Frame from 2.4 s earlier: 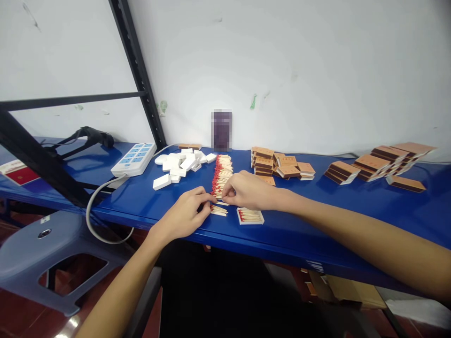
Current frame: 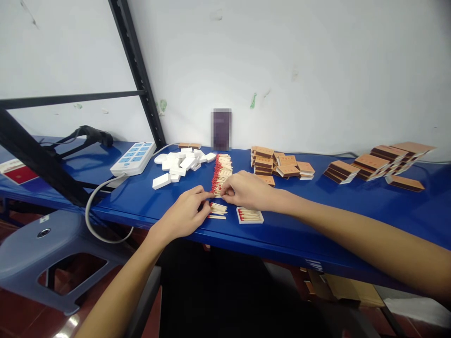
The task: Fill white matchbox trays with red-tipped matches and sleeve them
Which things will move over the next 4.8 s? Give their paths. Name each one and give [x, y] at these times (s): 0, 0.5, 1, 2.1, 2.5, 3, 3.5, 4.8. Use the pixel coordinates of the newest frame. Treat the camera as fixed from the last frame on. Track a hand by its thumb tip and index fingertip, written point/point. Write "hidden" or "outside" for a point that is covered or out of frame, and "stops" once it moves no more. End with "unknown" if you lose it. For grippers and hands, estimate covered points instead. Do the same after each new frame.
left hand: [209, 200]/[219, 198] [207, 201]/[217, 204] [206, 203]/[218, 205] [207, 202]/[220, 199] [207, 201]/[219, 199] [207, 201]/[219, 200] [207, 202]/[219, 199] [214, 205]/[216, 207]

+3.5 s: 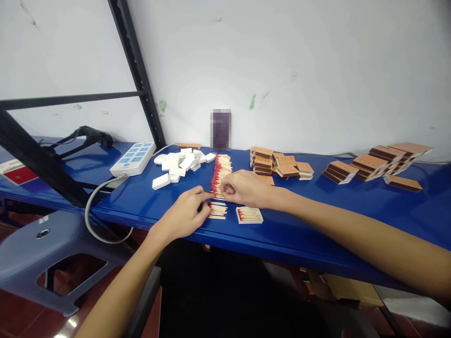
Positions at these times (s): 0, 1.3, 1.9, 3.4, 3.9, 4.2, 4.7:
bunch of red-tipped matches: [218, 210] [218, 209] [216, 212] [217, 208] [220, 206] [244, 202] [252, 210]
left hand: [207, 202]/[219, 199] [214, 206]/[215, 207] [218, 221]/[217, 206] [214, 209]/[210, 215] [215, 209]/[209, 213] [238, 207]/[233, 213] [236, 210]/[236, 206]
right hand: [227, 194]/[228, 197] [226, 194]/[228, 197] [249, 195]/[250, 199] [222, 210]/[219, 214] [226, 209]/[223, 210] [244, 208]/[244, 210] [251, 214]/[251, 216]

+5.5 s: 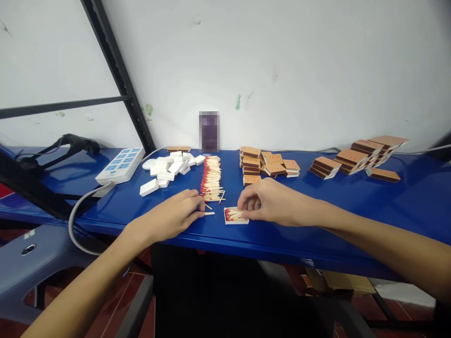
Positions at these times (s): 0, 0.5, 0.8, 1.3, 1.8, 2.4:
few loose red-tipped matches: [208, 212] [208, 210] [208, 214] [223, 207] hidden hidden
left hand: [205, 212]/[203, 215] [202, 209]/[207, 204] [202, 209]/[202, 214] [218, 205]/[216, 211] [232, 211]/[231, 217] [232, 212]/[234, 215]
right hand: [243, 216]/[241, 217] [243, 218]/[241, 218] [243, 218]/[242, 222] [236, 216]/[237, 217] [242, 220]/[241, 206] [240, 211]/[243, 213]

